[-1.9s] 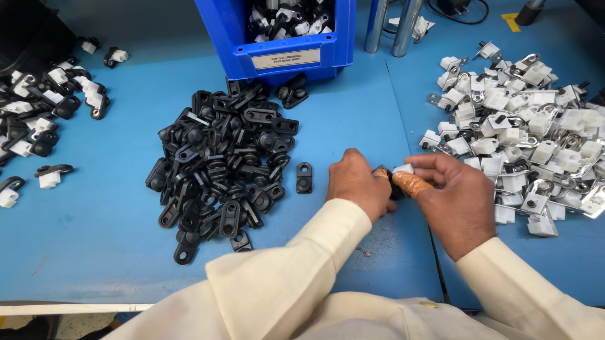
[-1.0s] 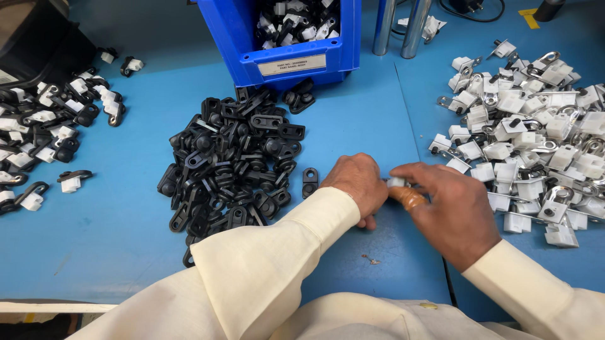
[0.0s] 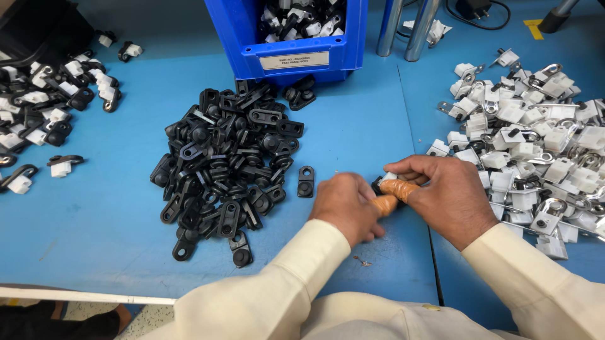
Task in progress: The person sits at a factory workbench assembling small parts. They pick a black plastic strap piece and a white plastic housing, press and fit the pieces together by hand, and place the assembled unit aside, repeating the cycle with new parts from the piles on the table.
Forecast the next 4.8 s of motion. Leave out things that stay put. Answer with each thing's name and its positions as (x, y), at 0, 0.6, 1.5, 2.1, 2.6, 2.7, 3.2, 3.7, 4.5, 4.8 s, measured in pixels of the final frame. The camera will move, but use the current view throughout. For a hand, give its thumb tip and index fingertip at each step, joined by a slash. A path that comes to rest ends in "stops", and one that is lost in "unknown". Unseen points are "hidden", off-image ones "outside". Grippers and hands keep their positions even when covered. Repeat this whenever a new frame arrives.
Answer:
black plastic strap piece: (378, 186) (387, 194) (376, 185) (360, 182) (371, 186) (380, 182) (374, 178) stops
white housing with metal plate: (389, 178) (384, 178) (385, 189) (366, 182) (372, 182) (371, 180) (374, 176) (372, 174) (378, 175) (382, 175)
left hand: (382, 204)/(373, 203) (375, 188)/(377, 195) (379, 199)/(374, 200) (373, 192)/(368, 197) (373, 195)/(372, 195) (371, 195)/(370, 194) (375, 193)/(374, 193) (370, 193)/(371, 190) (372, 197)/(378, 193) (379, 195)/(370, 183)
right hand: (392, 187)/(391, 169) (399, 183)/(383, 167) (380, 177)/(387, 181) (392, 161)/(389, 178) (394, 180)/(386, 182) (400, 186)/(386, 180) (390, 181)/(385, 192) (389, 182)/(384, 190) (416, 171)/(405, 187) (402, 185)/(395, 189)

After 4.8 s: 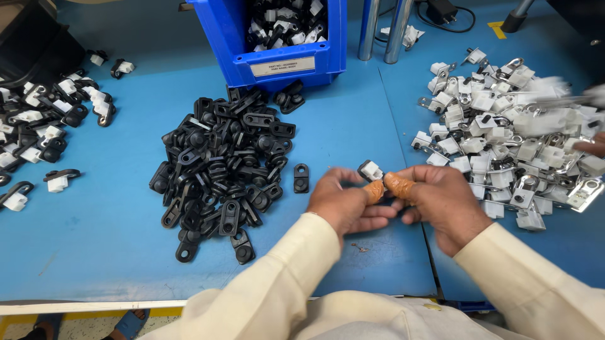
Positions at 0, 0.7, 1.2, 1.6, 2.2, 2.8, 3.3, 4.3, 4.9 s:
black plastic strap piece: (367, 174) (386, 176) (389, 177) (388, 170) (391, 183) (382, 177) (379, 182) (321, 182) hidden
white housing with metal plate: (372, 172) (385, 174) (394, 175) (392, 169) (390, 179) (384, 179) (382, 177) hidden hidden
black plastic strap piece: (301, 178) (301, 178) (301, 178) (301, 178) (301, 178) (301, 178) (301, 178) hidden (345, 203)
white housing with metal plate: hidden (387, 120) (387, 120) (387, 120) (387, 120) (387, 120) (387, 120) (387, 120) (398, 129)
left hand: (371, 191)/(362, 181) (377, 190)/(373, 182) (378, 191)/(383, 184) (379, 189)/(387, 183) (378, 181)/(386, 185) (383, 195)/(379, 172) (375, 192)/(370, 178) (324, 197)/(319, 166) (343, 204)/(348, 185)
right hand: (392, 180)/(386, 185) (403, 181)/(396, 180) (415, 165)/(403, 177) (404, 175)/(396, 180) (404, 172)/(395, 173) (403, 169)/(396, 171) (396, 168)/(388, 171) (334, 183)/(328, 190) (399, 145)/(414, 123)

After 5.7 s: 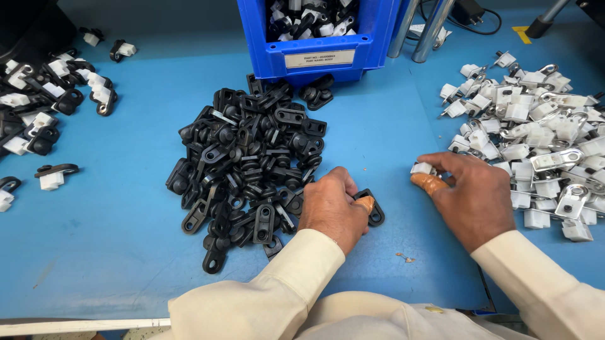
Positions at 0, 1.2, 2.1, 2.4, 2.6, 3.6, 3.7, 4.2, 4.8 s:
black plastic strap piece: (371, 208) (398, 202) (401, 197) (400, 197) (396, 198) (389, 188) (389, 189) (373, 185) (389, 182)
white housing with metal plate: (423, 169) (415, 184) (406, 182) (405, 177) (403, 179) (409, 195) (406, 193) (391, 183) (393, 182)
left hand: (357, 209)/(354, 195) (381, 196)/(381, 207) (386, 202)/(383, 198) (387, 194)/(381, 197) (382, 194)/(383, 200) (392, 199)/(388, 204) (399, 197)/(392, 205) (375, 196)/(379, 198) (387, 191)/(388, 197)
right hand: (414, 180)/(423, 158) (411, 200)/(409, 174) (406, 193)/(400, 173) (411, 189)/(391, 172) (404, 184)/(389, 172) (393, 180)/(395, 187) (393, 179)/(394, 187) (397, 166)/(396, 181) (405, 177)/(395, 179)

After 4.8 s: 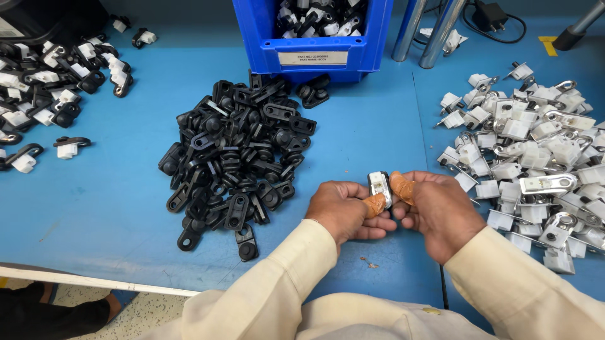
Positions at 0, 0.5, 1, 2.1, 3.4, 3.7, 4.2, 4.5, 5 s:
black plastic strap piece: (384, 187) (374, 177) (372, 174) (391, 186) (395, 178) (391, 179) (394, 172) (399, 173) (388, 177)
white housing with metal plate: (379, 187) (381, 175) (378, 171) (393, 188) (398, 176) stops
left hand: (380, 197)/(381, 202) (381, 189)/(382, 193) (372, 192)/(379, 185) (387, 180)/(378, 167) (387, 188)/(385, 187) (393, 189)/(385, 188) (383, 191)/(383, 181) (391, 180)/(388, 183) (393, 193)/(384, 179)
right hand: (402, 185)/(392, 186) (395, 183)/(390, 191) (395, 177)/(390, 187) (403, 182)/(399, 183) (418, 166)/(409, 183) (410, 164)/(405, 180) (409, 179)/(400, 185) (415, 178)/(404, 176) (413, 175)/(400, 166)

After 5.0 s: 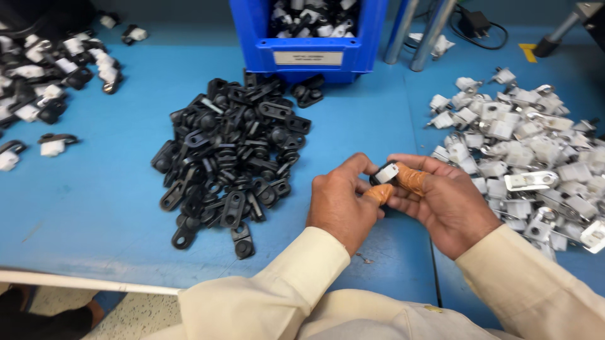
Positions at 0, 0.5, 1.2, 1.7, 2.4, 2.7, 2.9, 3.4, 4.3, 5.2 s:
black plastic strap piece: (298, 125) (298, 125) (363, 182) (367, 192) (370, 205) (370, 207) (372, 204) (383, 198) (372, 194) (372, 190)
white housing with metal plate: hidden hidden hidden (415, 143) (396, 164) (388, 168) (394, 163) (395, 187) (382, 188) (380, 179)
left hand: (386, 191)/(376, 178) (328, 203)/(322, 207) (352, 183)/(356, 176) (360, 200)/(355, 198) (357, 203)/(350, 194) (357, 208)/(350, 198) (366, 199)/(354, 195) (373, 199)/(362, 198) (363, 192)/(366, 196) (369, 203)/(366, 205)
right hand: (404, 175)/(391, 166) (334, 114)/(329, 96) (407, 155)/(409, 140) (432, 134)/(424, 121) (396, 175)/(402, 149) (388, 176)/(392, 156) (394, 172)/(401, 156) (399, 200)/(401, 180) (395, 201)/(385, 178) (395, 193)/(376, 172)

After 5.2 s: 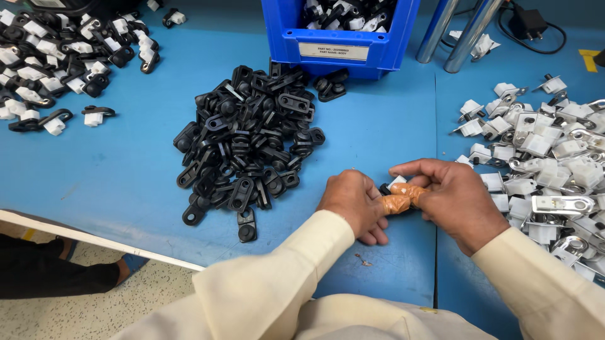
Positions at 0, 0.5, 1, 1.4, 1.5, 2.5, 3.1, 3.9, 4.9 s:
black plastic strap piece: (388, 193) (394, 205) (389, 204) (386, 203) (386, 202) (378, 191) (380, 191) (372, 186) (363, 182)
white housing with metal plate: (398, 182) (396, 185) (392, 182) (393, 186) (392, 186) (389, 188) (388, 194) (377, 183) (370, 180)
left hand: (383, 205)/(380, 207) (380, 198)/(386, 206) (386, 208)/(376, 211) (381, 202)/(374, 208) (379, 198)/(376, 207) (392, 209)/(385, 217) (394, 206)/(387, 215) (371, 200)/(377, 204) (373, 202)/(361, 177)
right hand: (412, 199)/(395, 175) (402, 190)/(390, 174) (393, 185)/(387, 178) (399, 187)/(386, 179) (399, 189)/(385, 178) (392, 186)/(389, 184) (397, 187)/(393, 183) (394, 178)/(390, 192) (393, 184)/(387, 189)

